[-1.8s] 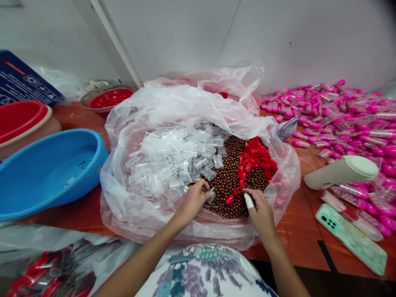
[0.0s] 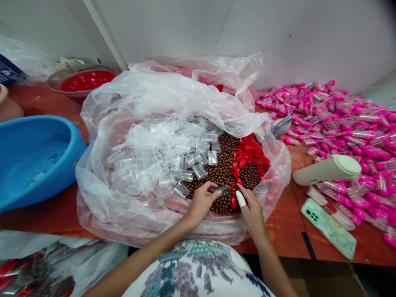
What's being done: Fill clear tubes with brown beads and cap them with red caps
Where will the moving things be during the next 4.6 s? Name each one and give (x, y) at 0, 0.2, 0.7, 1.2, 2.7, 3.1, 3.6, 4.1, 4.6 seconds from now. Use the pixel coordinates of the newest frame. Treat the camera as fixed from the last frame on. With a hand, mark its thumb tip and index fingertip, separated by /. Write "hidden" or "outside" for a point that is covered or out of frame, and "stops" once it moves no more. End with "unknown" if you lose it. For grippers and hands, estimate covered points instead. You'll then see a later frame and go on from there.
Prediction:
clear plastic tube: (222, 191) (223, 191) (216, 192) (211, 194) (206, 205) (208, 208) (210, 215) (208, 212) (201, 215)
red flip cap: (234, 200) (234, 200) (231, 199) (226, 186) (208, 195) (209, 198) (211, 205) (212, 201) (204, 205)
left hand: (221, 192)/(219, 189) (222, 194)/(220, 187) (213, 196)/(214, 190) (210, 199)/(211, 188) (205, 188)/(216, 201) (205, 188)/(215, 207) (211, 195)/(214, 209) (199, 184)/(203, 182) (205, 183)/(210, 174)
right hand: (240, 195)/(237, 184) (239, 194)/(236, 184) (240, 191)/(238, 183) (231, 189)/(234, 176) (214, 215)/(220, 192) (210, 219)/(219, 190) (216, 216)/(213, 197) (211, 218)/(214, 195) (237, 192)/(233, 183)

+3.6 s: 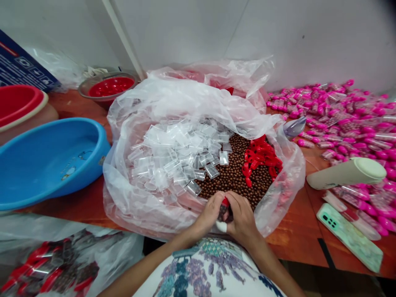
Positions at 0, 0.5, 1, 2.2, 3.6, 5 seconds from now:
clear plastic tube: (223, 212) (220, 209) (214, 213) stops
clear plastic tube: hidden hidden (219, 177) (233, 176) (231, 188) (225, 198)
red flip cap: hidden hidden hidden (250, 166) (246, 177) (227, 188)
left hand: (224, 193)/(227, 207) (212, 182)/(216, 180) (218, 181)/(223, 173) (234, 182)/(228, 175) (231, 193)/(231, 182) (223, 180)/(232, 181)
right hand: (228, 214)/(225, 195) (223, 216)/(226, 193) (250, 192)/(245, 183) (253, 173)/(253, 165) (252, 182)/(249, 169) (227, 204)/(229, 185)

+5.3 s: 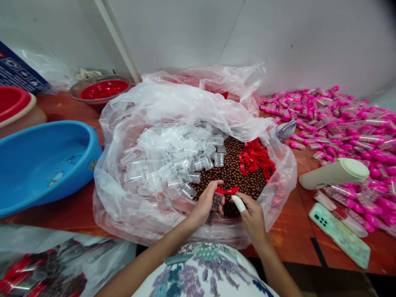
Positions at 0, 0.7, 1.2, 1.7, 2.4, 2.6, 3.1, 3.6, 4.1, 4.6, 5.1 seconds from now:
clear plastic tube: (217, 201) (219, 211) (199, 220) stops
red flip cap: (222, 191) (222, 200) (197, 208) (197, 208) hidden hidden hidden hidden hidden hidden hidden
clear plastic tube: hidden hidden hidden (210, 184) (223, 178) (226, 174) (227, 174) (229, 178) (225, 184) (224, 186) (217, 186)
red flip cap: hidden hidden hidden hidden hidden hidden hidden (241, 168) (244, 173) (217, 169) (214, 173)
left hand: (215, 182)/(224, 182) (219, 190)/(227, 187) (196, 180)/(202, 174) (217, 191)/(216, 178) (227, 182)/(225, 173) (230, 178)/(227, 170) (232, 178)/(230, 170) (230, 183)/(230, 174) (225, 187)/(226, 179) (226, 189)/(227, 182) (217, 192)/(218, 183)
right hand: (235, 201)/(231, 193) (220, 215)/(223, 194) (230, 196)/(226, 183) (243, 169)/(242, 163) (245, 164)/(248, 154) (245, 162)/(244, 154) (244, 163)/(242, 160) (250, 171)/(254, 159) (248, 181)/(250, 165) (242, 183)/(237, 175) (224, 173)/(213, 166)

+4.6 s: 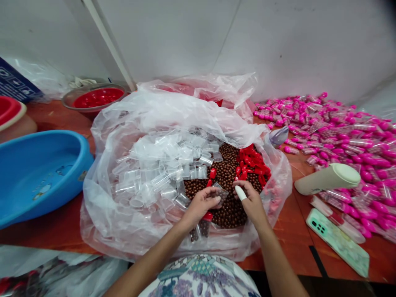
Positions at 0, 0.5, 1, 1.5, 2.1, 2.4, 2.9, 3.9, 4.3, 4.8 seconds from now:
clear plastic tube: (220, 195) (212, 196) (212, 197) (213, 200) (215, 205) (216, 206) (217, 207) (217, 210) (214, 218) (212, 223)
red flip cap: (212, 177) (209, 181) (219, 178) (215, 190) (216, 194) (218, 196) (218, 196) (220, 200) (216, 205) (214, 210)
left hand: (221, 199)/(222, 190) (212, 202)/(213, 192) (212, 202)/(214, 192) (217, 204)/(218, 195) (218, 208)/(219, 199) (220, 210)/(221, 198) (218, 210)/(219, 198) (218, 212)/(221, 201) (206, 196)/(221, 205) (212, 201)/(225, 211)
right hand: (238, 191)/(232, 183) (220, 181)/(208, 174) (223, 184)/(220, 178) (224, 200)/(220, 187) (224, 209)/(221, 193) (227, 204)/(223, 194) (220, 218)/(224, 195) (221, 217)/(221, 199) (213, 222)/(216, 202) (214, 230)/(220, 200)

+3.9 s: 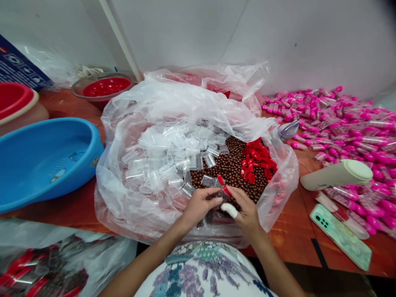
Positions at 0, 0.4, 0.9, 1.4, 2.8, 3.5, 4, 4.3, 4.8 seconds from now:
clear plastic tube: (223, 199) (219, 206) (217, 210) (217, 215) (225, 201) hidden hidden hidden hidden
red flip cap: (226, 190) (222, 194) (220, 199) hidden (229, 192) (224, 189) stops
left hand: (224, 201)/(227, 191) (212, 185)/(226, 195) (218, 191)/(231, 200) unknown
right hand: (226, 206)/(226, 189) (218, 210)/(222, 191) (219, 217)/(226, 189) (227, 215)/(213, 192) (228, 211)/(231, 191) (211, 210)/(203, 199) (210, 219)/(211, 197) (210, 224)/(210, 199) (204, 229)/(206, 199)

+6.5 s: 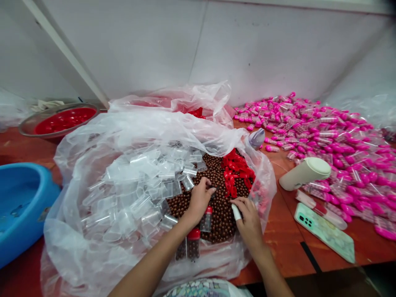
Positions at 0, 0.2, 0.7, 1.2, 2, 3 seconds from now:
clear plastic tube: (210, 188) (211, 187) (215, 186) (213, 197) (214, 209) (212, 210)
red flip cap: hidden hidden hidden (241, 191) (226, 195) (222, 198)
left hand: (214, 190)/(212, 187) (213, 189)/(211, 185) (216, 190)/(213, 176) (213, 198)/(215, 188) (214, 211)/(217, 201) (213, 215)/(215, 201)
right hand: (240, 212)/(231, 201) (241, 205)/(238, 192) (235, 199)/(231, 186) (235, 199)/(247, 182) (229, 203)/(223, 196) (227, 202)/(223, 196)

